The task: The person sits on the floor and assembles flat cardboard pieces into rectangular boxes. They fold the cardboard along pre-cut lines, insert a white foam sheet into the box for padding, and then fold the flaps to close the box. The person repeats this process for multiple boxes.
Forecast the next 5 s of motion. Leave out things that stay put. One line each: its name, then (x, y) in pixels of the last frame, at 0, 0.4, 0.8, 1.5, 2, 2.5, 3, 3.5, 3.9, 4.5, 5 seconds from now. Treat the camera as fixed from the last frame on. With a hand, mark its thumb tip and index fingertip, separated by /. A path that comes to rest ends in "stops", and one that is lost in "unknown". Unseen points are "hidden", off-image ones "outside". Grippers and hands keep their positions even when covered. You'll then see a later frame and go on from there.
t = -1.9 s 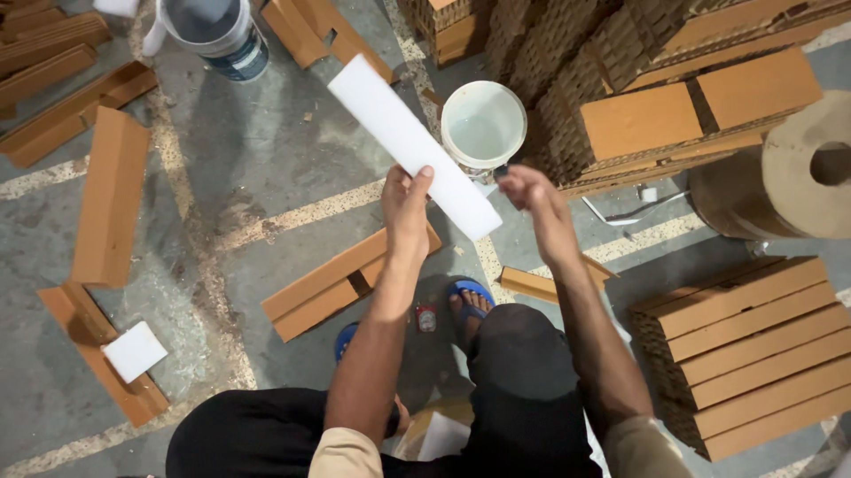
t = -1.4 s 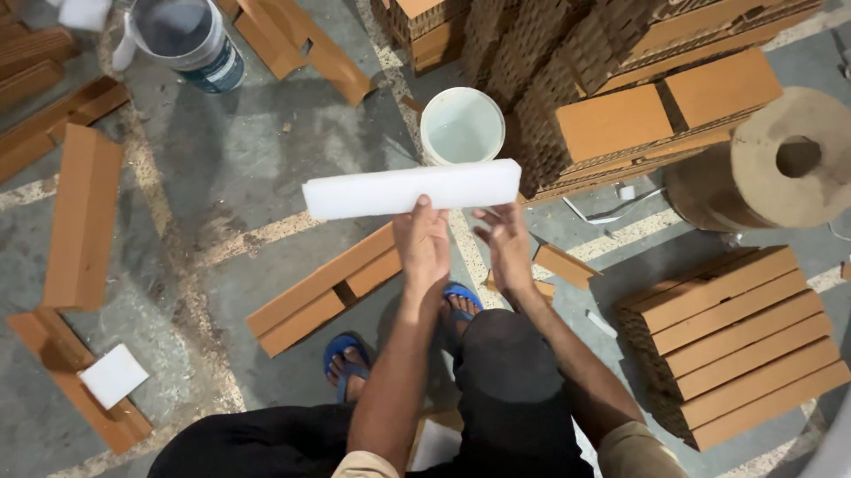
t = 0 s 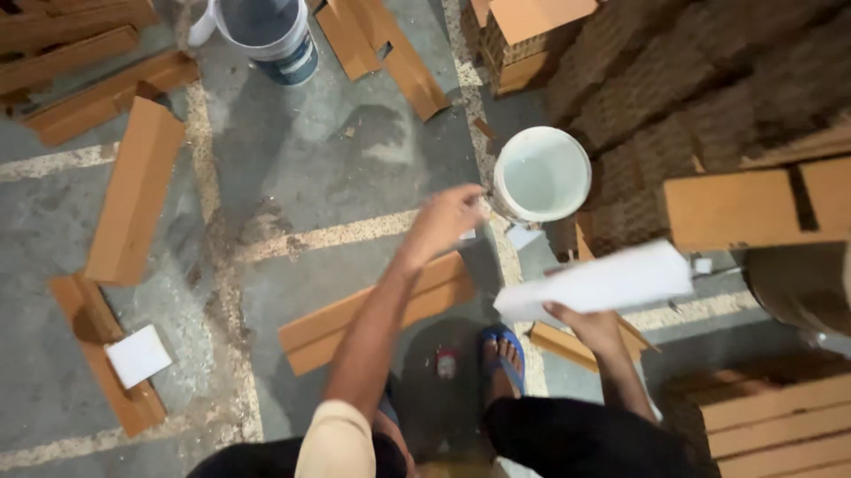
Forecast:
long white foam strip: (596, 283) (631, 312) (621, 299) (485, 265) (491, 271) (646, 190) (554, 140) (613, 125) (582, 134) (575, 235) (522, 456)
notched brown cardboard angle piece: (399, 56) (399, 56) (404, 39) (398, 317) (414, 341) (381, 286) (363, 242) (368, 244) (365, 243) (371, 269) (341, 393)
left hand: (480, 213)/(479, 191) (444, 117)/(437, 81) (402, 115)/(403, 92) (292, 305)/(309, 279) (373, 364)/(373, 265) (366, 295)/(328, 244) (377, 266)/(324, 228) (384, 263)/(339, 221) (379, 265)/(340, 228) (369, 302)/(317, 241) (356, 417)/(279, 354)
right hand: (548, 305)/(553, 278) (573, 315)/(579, 292) (564, 307)/(569, 280) (490, 275)/(468, 265) (494, 284)/(476, 269) (584, 201)/(591, 180) (529, 164)/(545, 146) (575, 135)/(577, 138) (559, 144)/(553, 149) (510, 241)/(525, 210) (442, 418)/(413, 371)

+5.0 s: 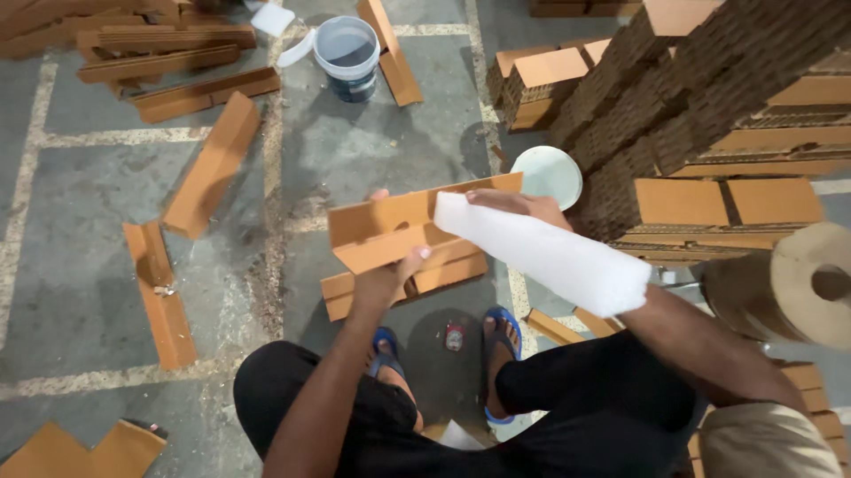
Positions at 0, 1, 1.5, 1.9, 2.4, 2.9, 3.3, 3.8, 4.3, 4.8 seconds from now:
long white foam strip: (539, 252) (549, 229) (537, 233) (525, 240) (594, 204) (552, 225) (543, 238) (600, 200) (609, 199) (588, 209)
notched brown cardboard angle piece: (419, 223) (425, 240) (421, 246) (455, 207) (411, 216) (417, 232) (423, 252) (419, 227) (396, 220) (398, 219)
left hand: (423, 249)/(382, 194) (447, 255)/(392, 208) (460, 253)/(430, 214) (458, 248)/(435, 212) (414, 241)/(373, 196) (435, 252)/(391, 205) (457, 257)/(430, 215) (419, 247)/(406, 228) (374, 245)/(340, 207) (379, 242)/(343, 209)
right hand: (489, 230)/(474, 198) (497, 228)/(503, 214) (481, 239)/(482, 222) (465, 250)/(470, 227) (541, 197)/(549, 184) (501, 223)/(509, 206) (486, 242)/(488, 222) (542, 202)/(545, 179) (563, 189)/(567, 179) (525, 207)/(534, 192)

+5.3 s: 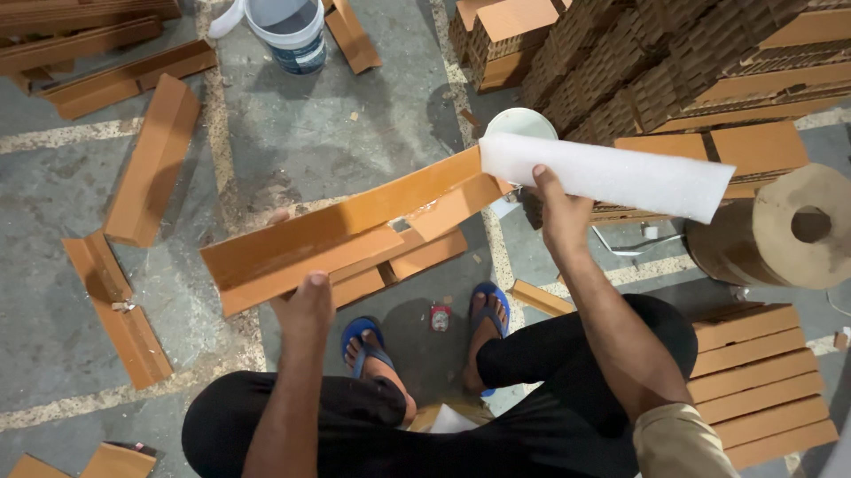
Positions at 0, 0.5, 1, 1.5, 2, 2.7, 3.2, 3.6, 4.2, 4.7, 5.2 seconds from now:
long white foam strip: (605, 175) (612, 180) (614, 167) (612, 180) (546, 168) (542, 108) (566, 96) (547, 119) (554, 127) (540, 138) (555, 129)
notched brown cardboard angle piece: (356, 228) (365, 227) (356, 221) (355, 230) (371, 250) (332, 213) (327, 208) (325, 213) (360, 227) (356, 235) (352, 234)
left hand: (325, 265)/(289, 222) (345, 261)/(302, 220) (310, 258)/(278, 209) (322, 264)/(282, 215) (371, 278)/(330, 229) (344, 243)/(293, 201) (334, 239)/(284, 202) (338, 242)/(286, 202) (355, 261)/(316, 223) (350, 266)/(312, 234) (345, 268)/(303, 232)
right hand: (541, 169)/(547, 156) (537, 181)/(548, 158) (546, 167)/(554, 153) (533, 189)/(543, 173) (487, 208)/(493, 184) (519, 134)/(527, 123) (533, 115)/(536, 121) (527, 129)/(522, 140) (503, 166)/(504, 154) (491, 175)/(498, 160) (499, 170)/(497, 161)

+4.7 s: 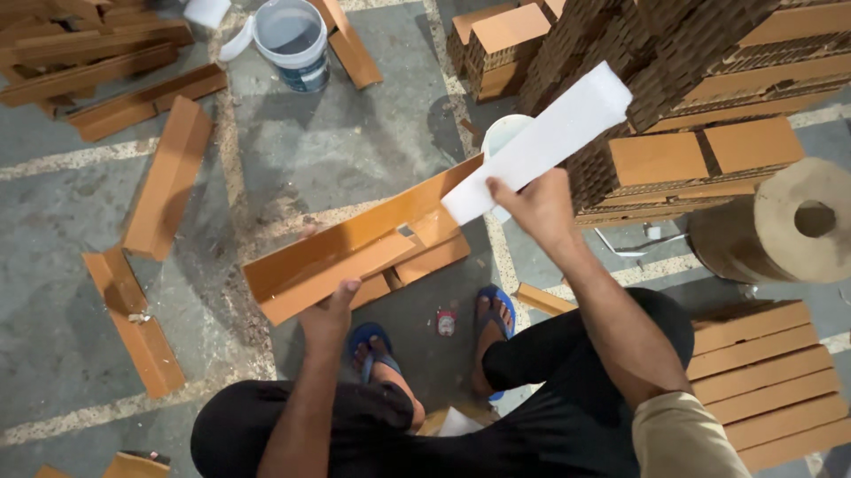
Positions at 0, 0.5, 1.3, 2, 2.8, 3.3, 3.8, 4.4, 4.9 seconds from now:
long white foam strip: (537, 143) (552, 134) (528, 170) (554, 159) (536, 166) (580, 146) (549, 197) (591, 153) (517, 243)
notched brown cardboard angle piece: (360, 243) (356, 242) (355, 232) (365, 230) (347, 234) (333, 230) (336, 236) stops
left hand: (355, 273)/(317, 243) (350, 276)/(308, 242) (345, 267)/(301, 231) (350, 264)/(327, 244) (319, 264)/(288, 235) (297, 262)/(261, 226) (300, 261)/(262, 226) (302, 272)/(263, 224) (308, 270)/(275, 241)
right hand: (491, 181)/(497, 166) (498, 176)/(497, 167) (476, 227)/(481, 194) (501, 214)/(499, 183) (488, 204)/(491, 183) (534, 164)/(542, 147) (501, 211)/(494, 181) (530, 183)/(529, 152) (469, 270)/(451, 243)

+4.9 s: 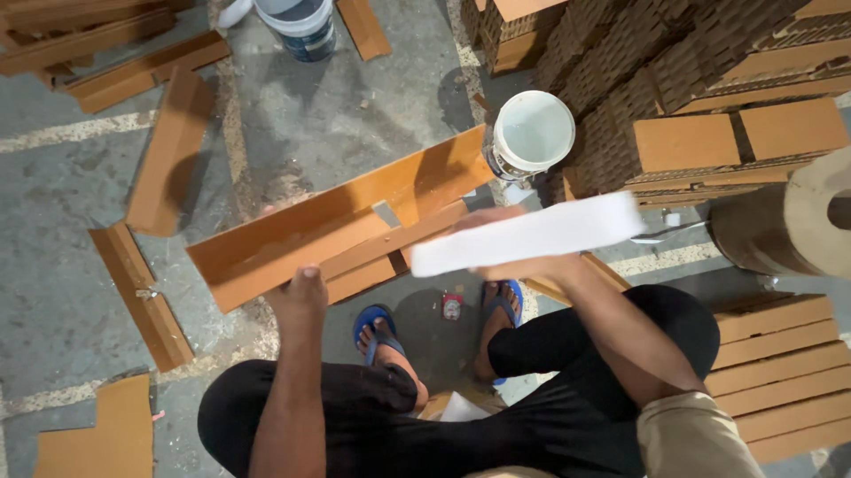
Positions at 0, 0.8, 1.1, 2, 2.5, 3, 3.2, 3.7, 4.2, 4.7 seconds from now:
long white foam strip: (527, 235) (527, 178) (585, 180) (539, 200) (575, 244) (536, 361) (585, 263) (536, 164) (532, 169) (533, 183)
notched brown cardboard angle piece: (340, 220) (389, 263) (395, 243) (393, 280) (397, 255) (395, 242) (390, 248) (405, 257) (407, 242) (404, 232)
left hand: (308, 259)/(274, 228) (432, 288)/(401, 222) (417, 281)/(390, 215) (430, 292)/(414, 233) (422, 279)/(411, 231) (409, 275)/(395, 232) (415, 269)/(386, 219) (433, 287)/(395, 240) (414, 268)/(401, 230) (415, 265)/(396, 225)
right hand: (475, 262)/(457, 234) (468, 235)/(469, 206) (499, 227)/(498, 189) (462, 256)/(467, 211) (503, 276)/(487, 237) (496, 328)/(468, 306) (502, 280)/(490, 241) (468, 223)/(469, 200) (462, 230)/(458, 210) (473, 244)/(471, 223)

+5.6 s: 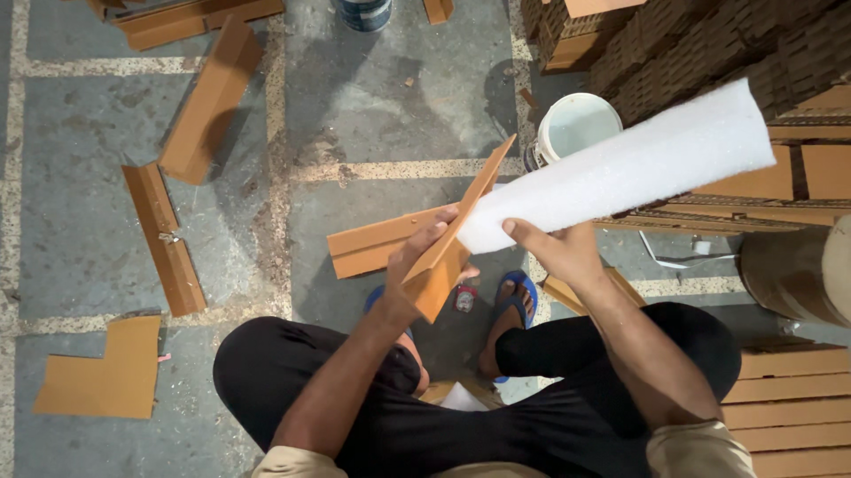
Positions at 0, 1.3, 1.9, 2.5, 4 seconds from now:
long white foam strip: (617, 167) (605, 177) (636, 164) (691, 196) (706, 180)
notched brown cardboard angle piece: (452, 238) (435, 273) (419, 240) (422, 239) (382, 184)
left hand: (473, 275)/(445, 229) (467, 272)/(453, 223) (442, 271)/(429, 245) (430, 269)/(413, 244) (361, 221)/(337, 200)
right hand: (509, 226)/(517, 195) (506, 250)/(509, 204) (533, 229)/(536, 187) (569, 241)/(578, 186) (601, 181)/(628, 149)

